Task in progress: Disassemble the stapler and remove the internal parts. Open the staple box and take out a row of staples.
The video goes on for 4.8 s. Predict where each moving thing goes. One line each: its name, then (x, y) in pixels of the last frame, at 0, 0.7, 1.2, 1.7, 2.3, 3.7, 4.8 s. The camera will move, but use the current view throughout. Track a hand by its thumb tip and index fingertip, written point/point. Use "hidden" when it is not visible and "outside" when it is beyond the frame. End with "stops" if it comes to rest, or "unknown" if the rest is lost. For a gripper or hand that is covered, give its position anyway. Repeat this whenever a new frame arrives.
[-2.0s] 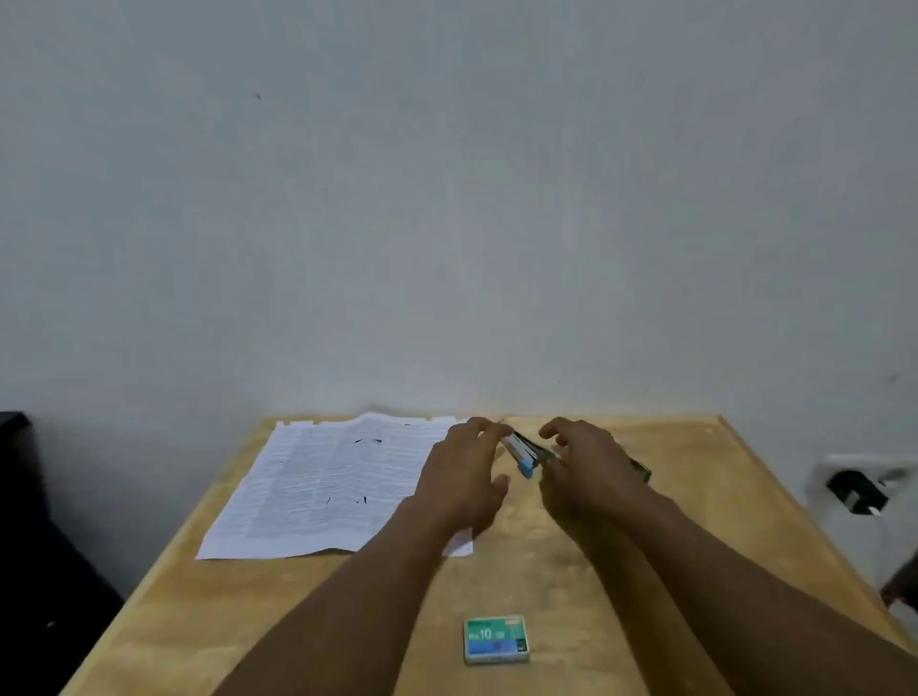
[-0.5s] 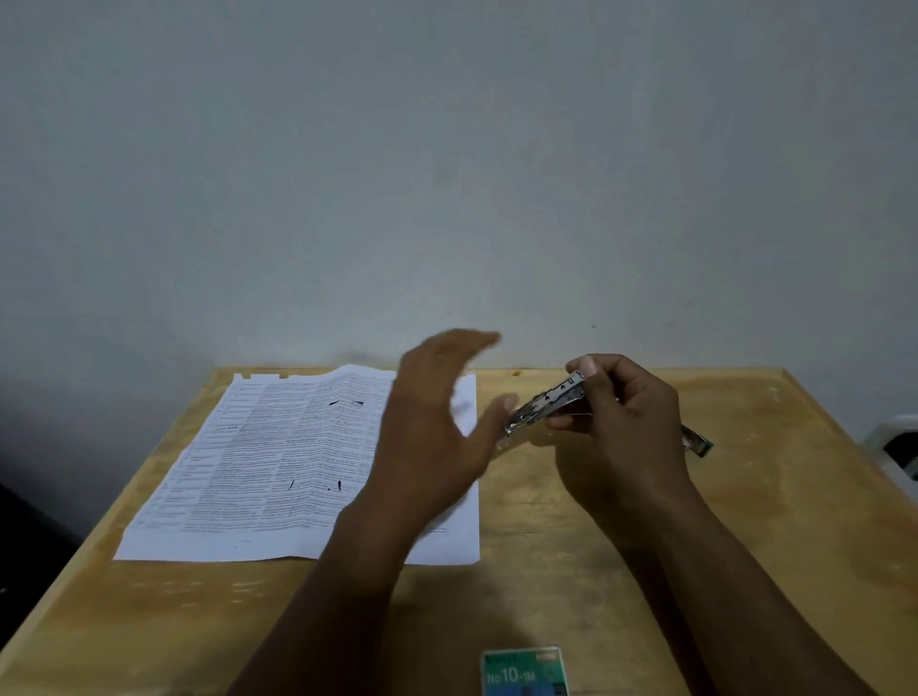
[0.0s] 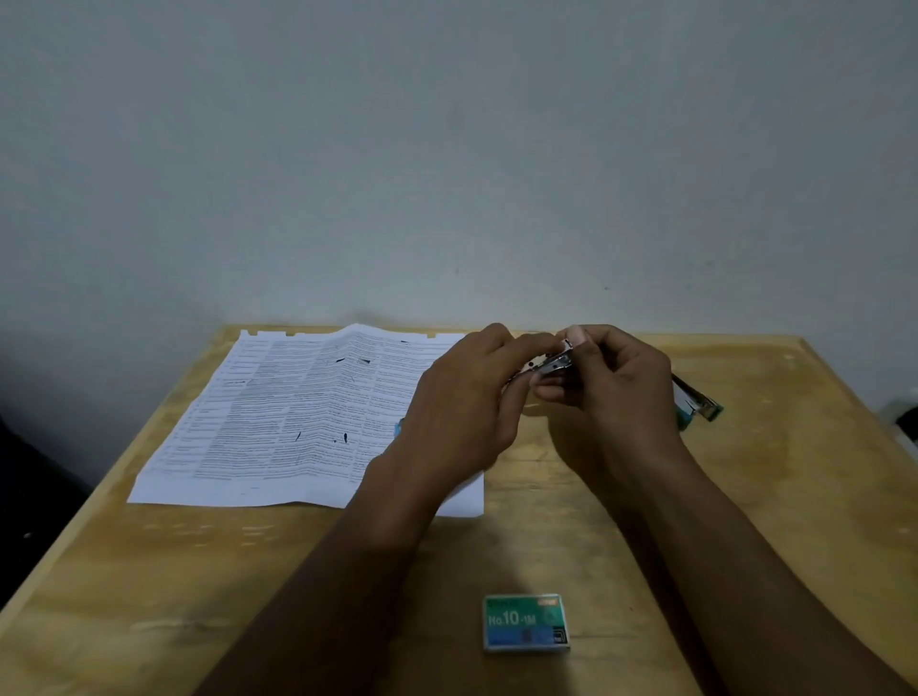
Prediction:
blue and silver stapler: (536, 367) (524, 373) (521, 371) (525, 372) (527, 370) (507, 382) (482, 418)
green and blue staple box: (525, 623) (525, 623) (525, 623) (525, 623) (525, 623) (525, 623) (537, 573)
left hand: (532, 370)/(557, 338) (533, 373)/(518, 365) (527, 373)/(518, 373) (536, 377)/(524, 373) (535, 378)/(526, 372) (507, 379)/(494, 373) (531, 603)/(528, 551)
right hand: (577, 331)/(555, 340) (598, 323)/(576, 328) (600, 338)/(574, 326) (596, 340)/(577, 322) (583, 344)/(578, 322) (557, 391)/(542, 399) (545, 595)/(540, 540)

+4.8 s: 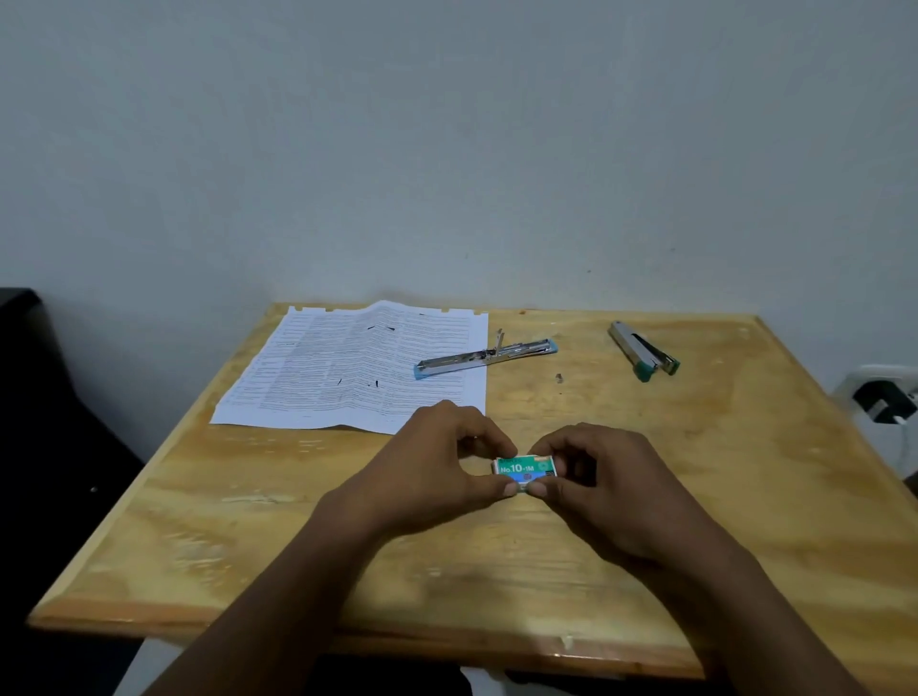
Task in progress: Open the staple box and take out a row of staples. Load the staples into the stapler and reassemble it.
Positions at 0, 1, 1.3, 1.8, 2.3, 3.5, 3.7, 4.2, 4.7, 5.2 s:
green and blue staple box: (524, 469) (520, 465) (502, 467) (504, 467) (516, 469) (541, 466) stops
silver strip of staples: hidden hidden hidden hidden (513, 444) (534, 418) (555, 372) (539, 332) (506, 356) (505, 357)
left hand: (518, 487)/(517, 452) (506, 485)/(499, 429) (503, 486)/(497, 428) (504, 486)/(498, 430) (505, 486)/(499, 431) (508, 485)/(501, 433) (500, 415)/(493, 394) (509, 360)/(502, 343) stops
right hand: (529, 483)/(527, 448) (502, 455)/(507, 449) (495, 463)/(512, 448) (502, 457)/(513, 458) (513, 447)/(507, 441) (539, 399)/(534, 400) (557, 362)/(547, 356) (547, 323)/(543, 309) (514, 348)/(512, 341) (511, 349)/(509, 343)

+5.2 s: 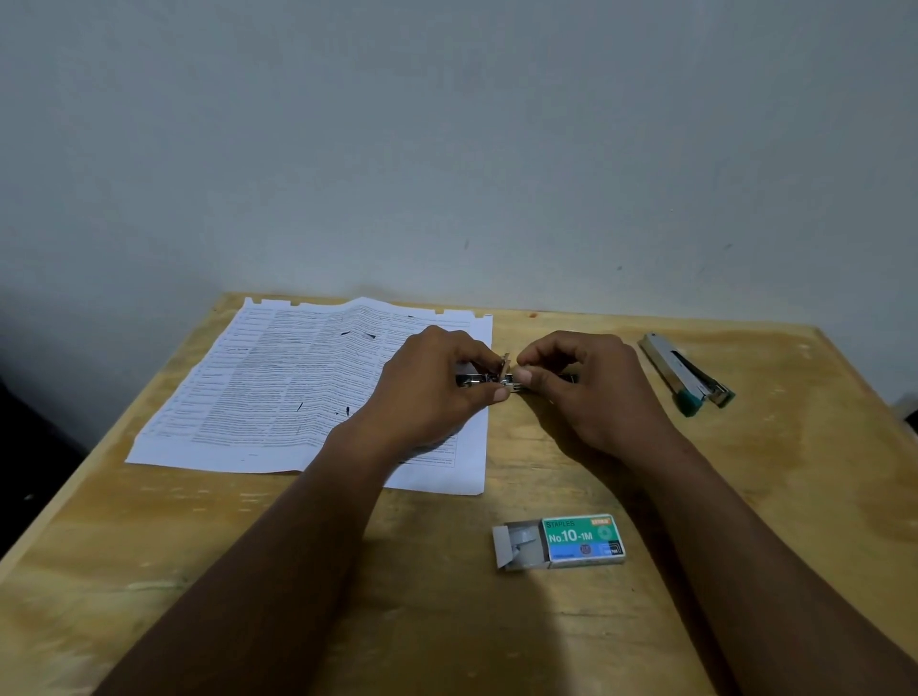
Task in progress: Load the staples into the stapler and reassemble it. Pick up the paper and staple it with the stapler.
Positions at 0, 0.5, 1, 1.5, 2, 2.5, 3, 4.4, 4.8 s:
blue and silver stapler: (493, 380) (499, 381) (503, 376) (505, 377) (502, 378) (507, 377) (526, 355) (596, 331) (591, 386)
printed sheet of paper: (318, 392) (318, 392) (318, 392) (318, 392) (318, 392) (318, 392) (318, 392) (318, 407) (380, 418)
left hand: (511, 386)/(506, 366) (509, 388)/(505, 364) (508, 387)/(502, 365) (507, 386)/(501, 367) (502, 384)/(503, 365) (508, 382)/(504, 365) (507, 363)/(501, 334) (461, 337)/(403, 319) (390, 344)/(371, 304)
right hand: (520, 368)/(518, 359) (547, 389)/(509, 375) (551, 372)/(515, 342) (551, 381)/(526, 367) (528, 387)/(499, 369) (547, 377)/(531, 363) (553, 338)/(553, 323) (634, 281)/(606, 294) (559, 316)/(556, 322)

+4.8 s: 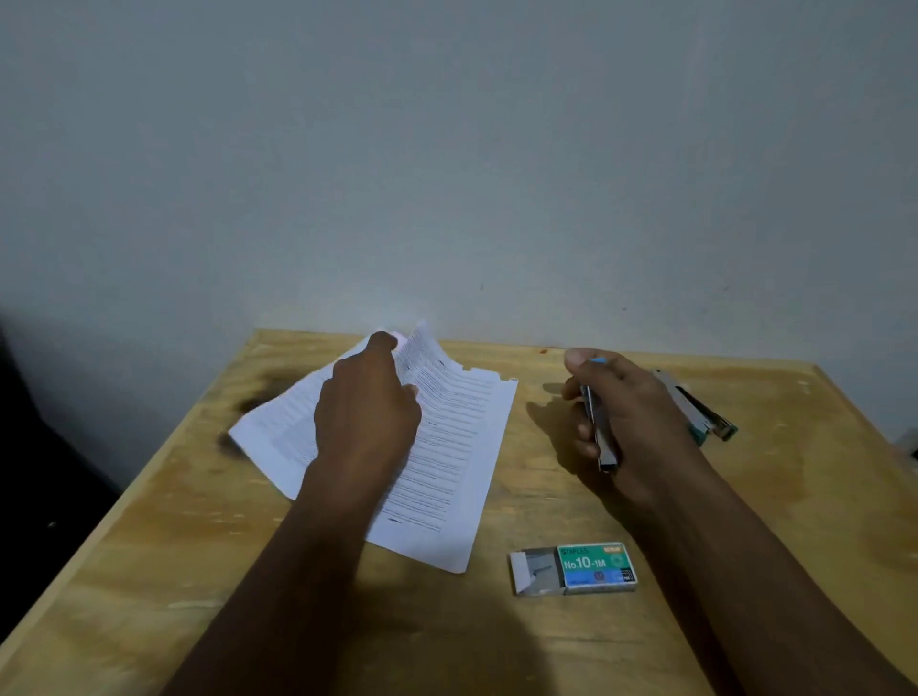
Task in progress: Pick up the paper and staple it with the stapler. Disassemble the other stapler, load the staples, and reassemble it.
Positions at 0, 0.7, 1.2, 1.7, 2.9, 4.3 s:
blue and silver stapler: (600, 419) (653, 347) (632, 358) (548, 419) (568, 389) (552, 426)
green and silver stapler: (693, 408) (693, 408) (693, 408) (693, 408) (693, 408) (568, 404)
printed sheet of paper: (402, 448) (510, 370) (479, 306) (449, 260) (415, 355) (399, 389)
left hand: (411, 378)/(394, 341) (472, 358)/(469, 329) (480, 348)/(445, 301) (472, 325)/(411, 274) (412, 396)/(367, 336) (554, 419)/(549, 389)
right hand: (568, 355)/(565, 359) (604, 328)/(607, 334) (589, 334)/(583, 340) (527, 355)/(489, 387) (548, 397)/(571, 354) (570, 359)/(557, 402)

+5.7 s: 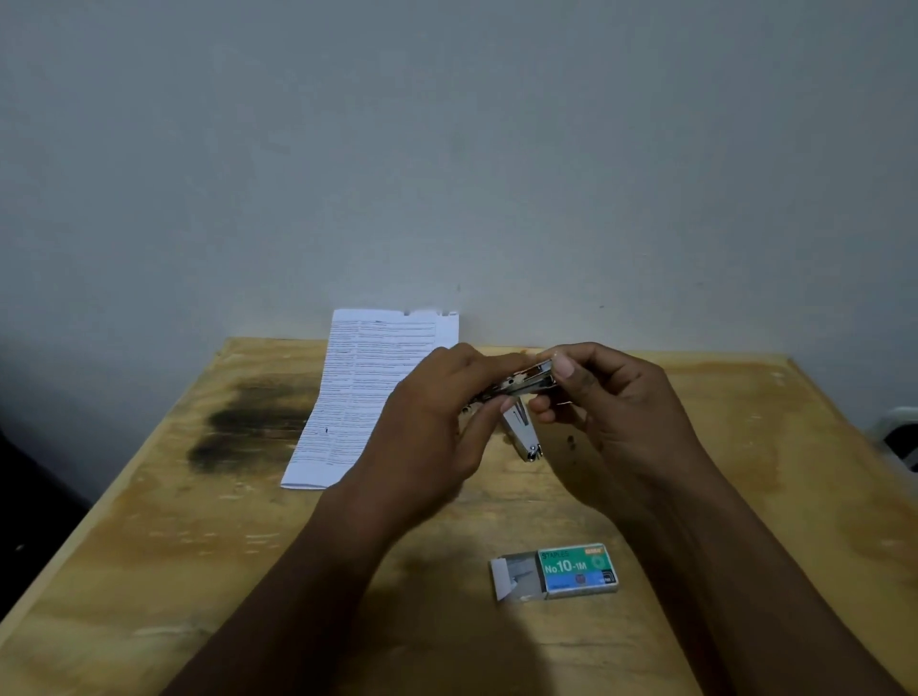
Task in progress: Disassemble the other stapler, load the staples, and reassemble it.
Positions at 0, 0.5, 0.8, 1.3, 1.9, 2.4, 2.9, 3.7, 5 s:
green and silver stapler: (514, 383) (509, 398) (512, 385) (516, 394) (520, 391) (552, 370) (588, 352) (563, 354) (491, 397)
left hand: (508, 398)/(524, 355) (519, 408)/(523, 389) (497, 378)/(466, 377) (516, 403)/(506, 394) (521, 403)/(511, 389) (537, 354)/(529, 378) (572, 348)/(553, 374) (566, 364)/(548, 354) (483, 397)/(483, 403)
right hand: (560, 362)/(538, 362) (552, 369)/(532, 370) (577, 358)/(557, 353) (593, 365)/(566, 353) (559, 375)/(558, 345) (580, 359)/(557, 347) (598, 342)/(566, 335) (648, 334)/(589, 325) (618, 366)/(587, 382)

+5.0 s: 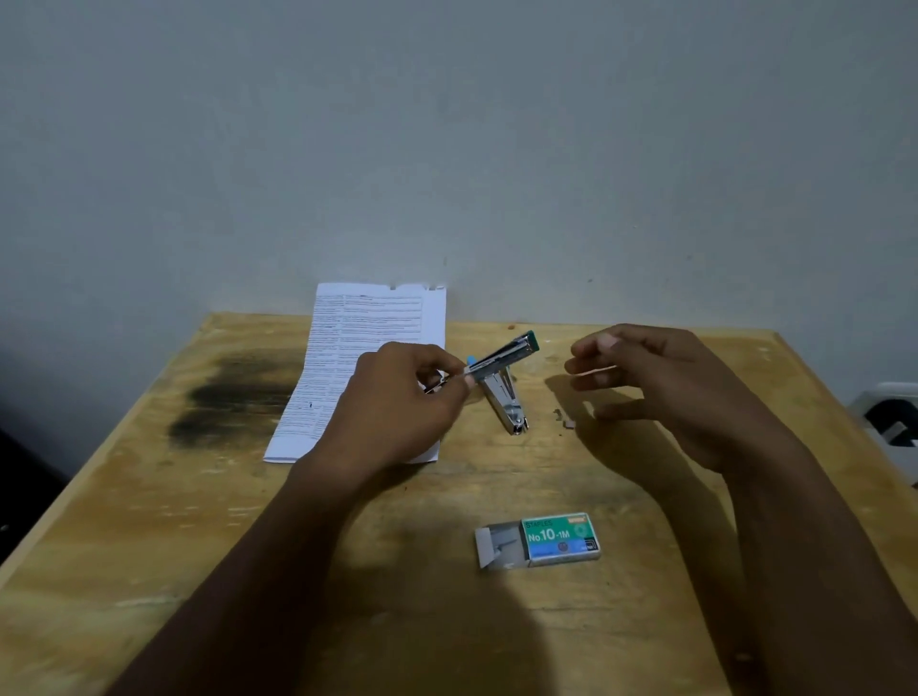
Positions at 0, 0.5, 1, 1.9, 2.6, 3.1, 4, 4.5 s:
green and silver stapler: (476, 369) (488, 429) (489, 427) (467, 423) (474, 439) (467, 439) (463, 438) (472, 440)
silver strip of staples: hidden hidden hidden (501, 515) (523, 403) (499, 434) (473, 438) hidden
left hand: (469, 370)/(469, 376) (483, 406)/(478, 421) (485, 424)/(481, 424) (464, 438)/(460, 420) (468, 442)/(461, 425) (467, 448)/(465, 425) stops
right hand: (604, 338)/(574, 354) (531, 413)/(524, 385) (518, 420)/(520, 408) (499, 518)/(496, 514) (514, 422)/(508, 393) (491, 445)/(482, 430) (468, 441)/(466, 433) (507, 439)/(468, 424)

